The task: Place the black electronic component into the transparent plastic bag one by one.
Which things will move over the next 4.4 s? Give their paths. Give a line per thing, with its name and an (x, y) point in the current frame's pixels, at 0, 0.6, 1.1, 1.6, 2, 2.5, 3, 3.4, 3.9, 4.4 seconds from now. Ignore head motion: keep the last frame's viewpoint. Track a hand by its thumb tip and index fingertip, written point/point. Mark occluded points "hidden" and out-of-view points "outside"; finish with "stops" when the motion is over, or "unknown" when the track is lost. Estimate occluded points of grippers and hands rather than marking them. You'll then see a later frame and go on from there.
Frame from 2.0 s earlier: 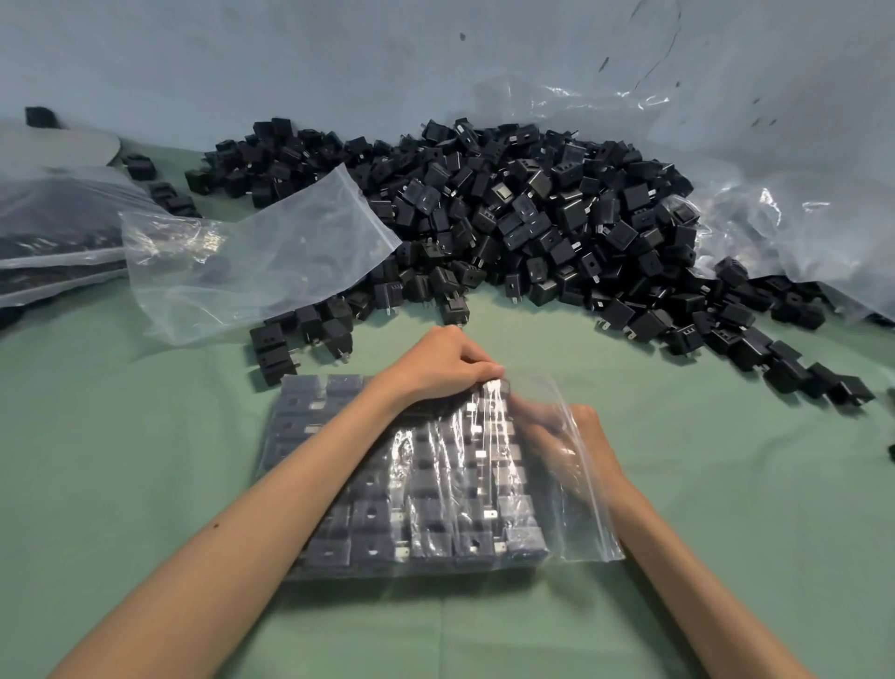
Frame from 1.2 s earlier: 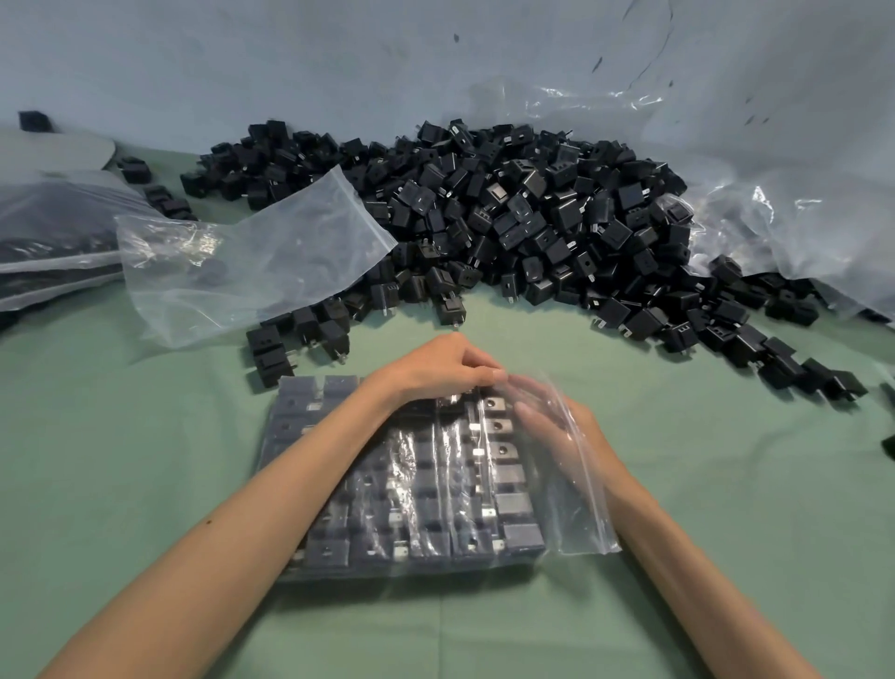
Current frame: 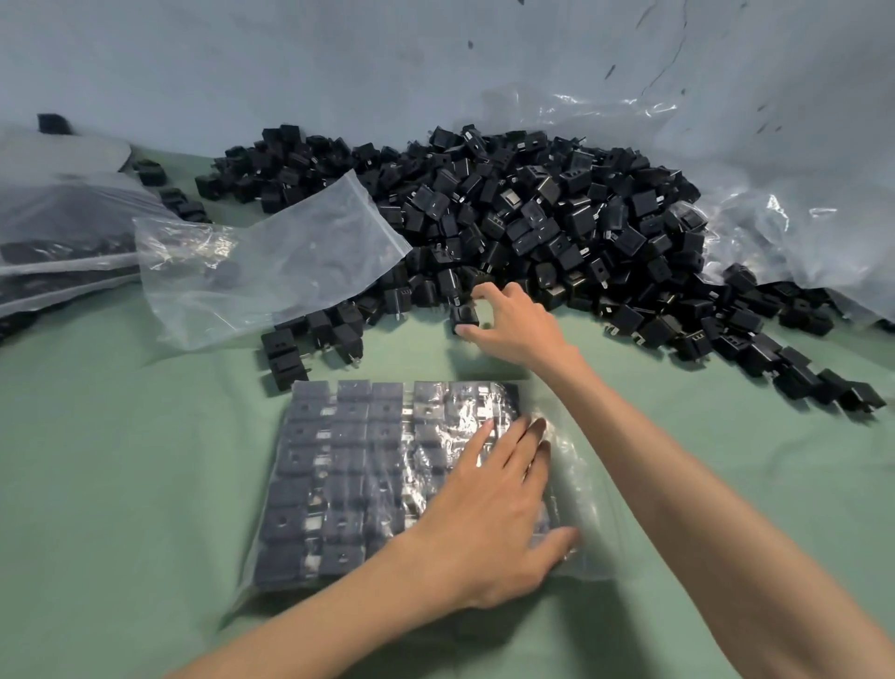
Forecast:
black plug component: (464, 318) (632, 416) (585, 510) (584, 552) stops
black plug component: hidden hidden hidden hidden (581, 300) (587, 337) (613, 471) (631, 507) (581, 495) (567, 511)
left hand: (578, 523)/(549, 426) (575, 521)/(549, 425) (574, 485)/(548, 397) (575, 510)/(557, 412) (584, 523)/(557, 416) stops
right hand: (459, 327)/(475, 295) (611, 419)/(603, 397) (592, 507)/(574, 459) (588, 550)/(581, 536) (595, 302)/(574, 300) (555, 342)/(562, 339) (594, 484)/(570, 436) (604, 514)/(583, 463) (582, 509)/(561, 479) (585, 508)/(565, 492)

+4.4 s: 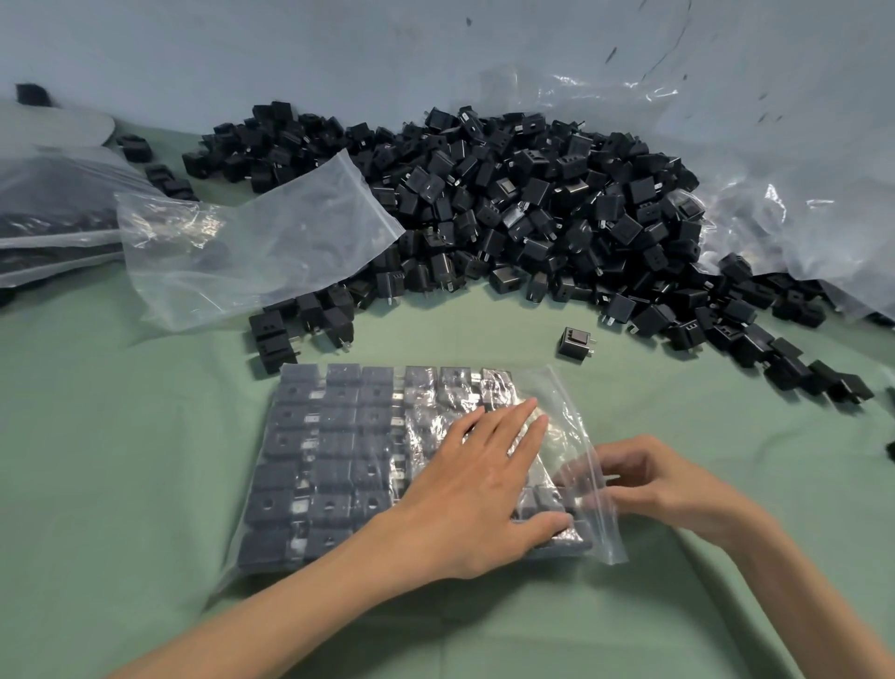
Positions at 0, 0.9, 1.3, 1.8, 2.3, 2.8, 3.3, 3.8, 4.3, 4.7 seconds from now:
black plug component: (575, 343) (572, 464) (552, 469) stops
black plug component: (653, 319) (653, 319) (653, 319) (648, 324) (610, 374) (588, 437) (560, 446) (553, 448) (545, 446) (545, 446)
black plug component: (620, 308) (620, 308) (620, 308) (620, 308) (620, 308) (620, 308) (620, 308) (620, 308) (614, 313) (589, 397)
right hand: (574, 494)/(555, 479) (589, 473)/(565, 452) (560, 471)/(539, 456) (650, 340)/(635, 320) (614, 384)/(599, 364) (568, 446)/(555, 426) (554, 423)/(530, 426) (561, 446)/(545, 436) (596, 327)/(609, 307) (583, 404)/(573, 390)

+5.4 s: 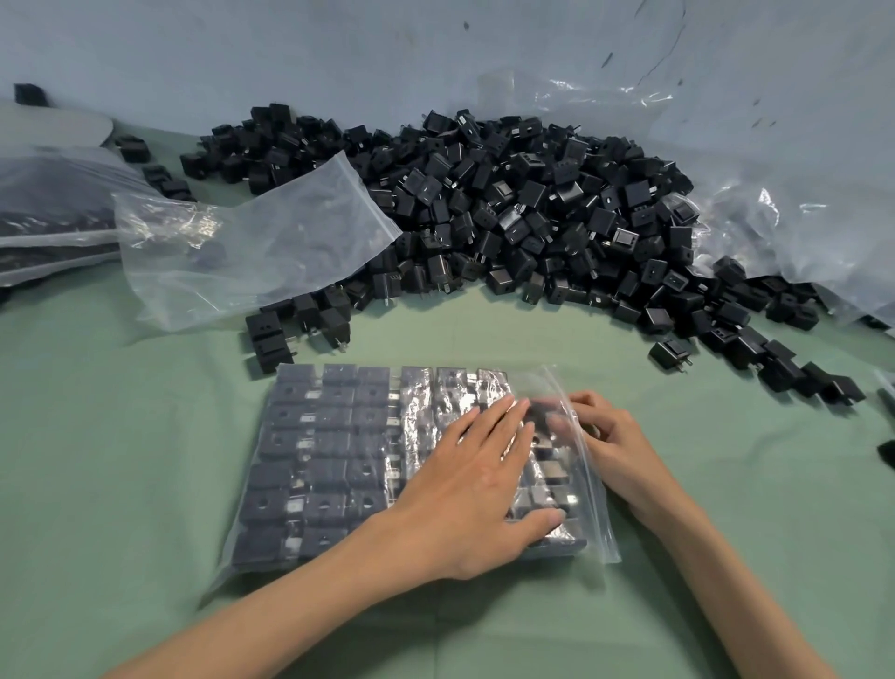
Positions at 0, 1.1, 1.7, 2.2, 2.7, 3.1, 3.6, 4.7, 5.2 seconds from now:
black plug component: (671, 353) (579, 408) (554, 397) (535, 396) stops
black plug component: (656, 319) (656, 319) (656, 319) (656, 319) (656, 319) (652, 335) (566, 400) (556, 390) (543, 378)
left hand: (566, 505)/(537, 403) (558, 488)/(538, 397) (562, 488)/(535, 423) (544, 458)/(527, 397) (545, 459)/(531, 387) (543, 459)/(528, 388) (547, 460)/(529, 395) (541, 394)/(534, 371) (549, 403)/(528, 359)
right hand: (543, 419)/(530, 401) (571, 412)/(558, 395) (552, 390)/(554, 376) (540, 402)/(524, 387) (661, 323)/(633, 306) (636, 345)/(646, 333) (549, 416)/(539, 386) (546, 403)/(556, 383) (536, 395)/(547, 368)

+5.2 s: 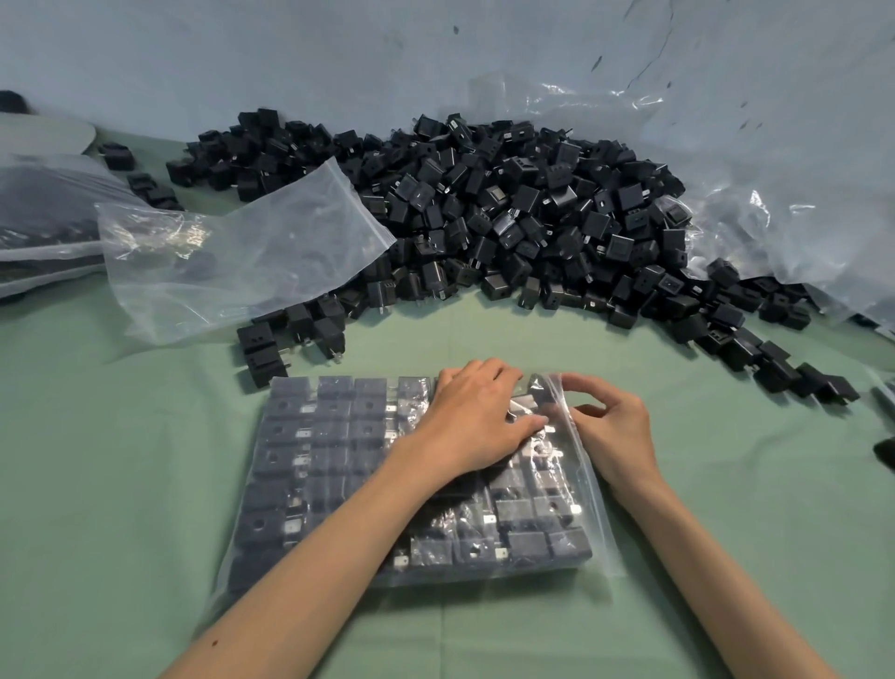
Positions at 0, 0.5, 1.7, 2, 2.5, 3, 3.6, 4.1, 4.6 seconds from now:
black plug component: (545, 389) (531, 388) (544, 390) (533, 389) (527, 396) (529, 402) (530, 403) hidden hidden
left hand: (550, 411)/(527, 367) (543, 405)/(518, 368) (539, 365)/(524, 390) (536, 362)/(516, 390) (544, 362)/(525, 395) (548, 365)/(515, 389) (548, 352)/(545, 372) (552, 431)/(532, 365) (607, 434)/(558, 419)
right hand: (536, 404)/(547, 376) (539, 401)/(541, 378) (550, 399)/(542, 380) (536, 396)/(526, 384) (526, 400)/(516, 384) (532, 387)/(516, 410) (526, 378)/(518, 405) (543, 409)/(526, 401) (514, 296)/(541, 277)

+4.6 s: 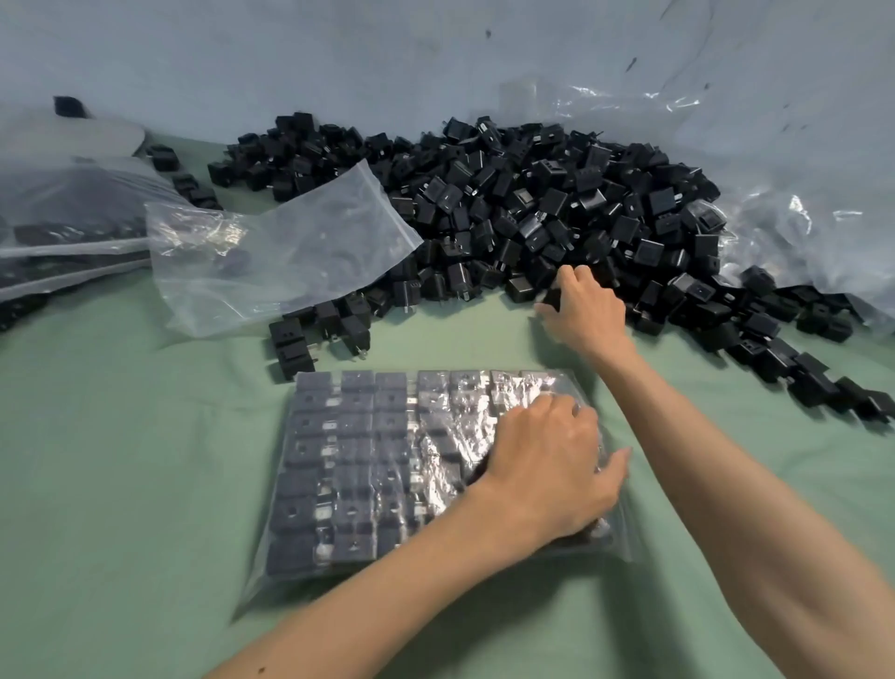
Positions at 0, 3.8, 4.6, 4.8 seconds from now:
clear zip bag filled with components: (431, 473) (433, 443) stops
black plug component: (554, 297) hidden hidden (421, 424)
left hand: (628, 440)/(578, 423) (604, 413)/(586, 423) (600, 402)/(589, 421) (602, 405)/(584, 425)

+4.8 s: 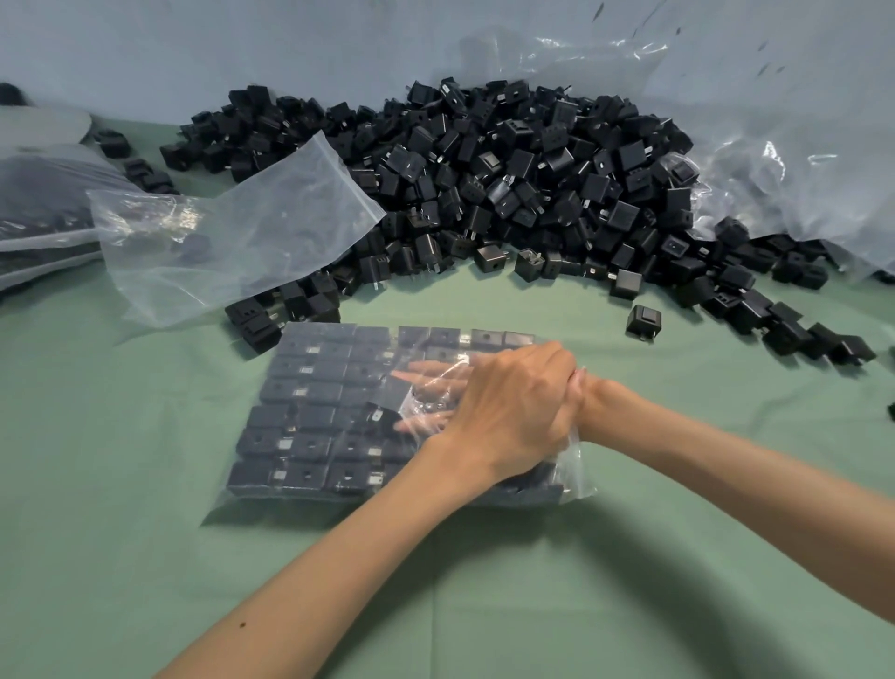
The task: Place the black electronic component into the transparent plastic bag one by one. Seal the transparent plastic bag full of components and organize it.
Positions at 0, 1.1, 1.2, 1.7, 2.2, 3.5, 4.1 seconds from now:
clear zip bag filled with components: (406, 414) (406, 413) (413, 414) (405, 494) (458, 498) (526, 440) (543, 464)
black plug component: (390, 399) hidden hidden (427, 466) stops
left hand: (569, 367)/(553, 388) (556, 352)/(534, 308) (549, 349)/(520, 308) (463, 305)/(449, 330) (458, 343)/(449, 340) (415, 186)/(463, 235) (459, 237)/(480, 248)
right hand: (540, 354)/(561, 403) (574, 455)/(577, 450) (582, 441)/(586, 436) (531, 366)/(527, 391) (510, 333)/(510, 352) (622, 192)/(628, 234) (609, 243)/(621, 263)

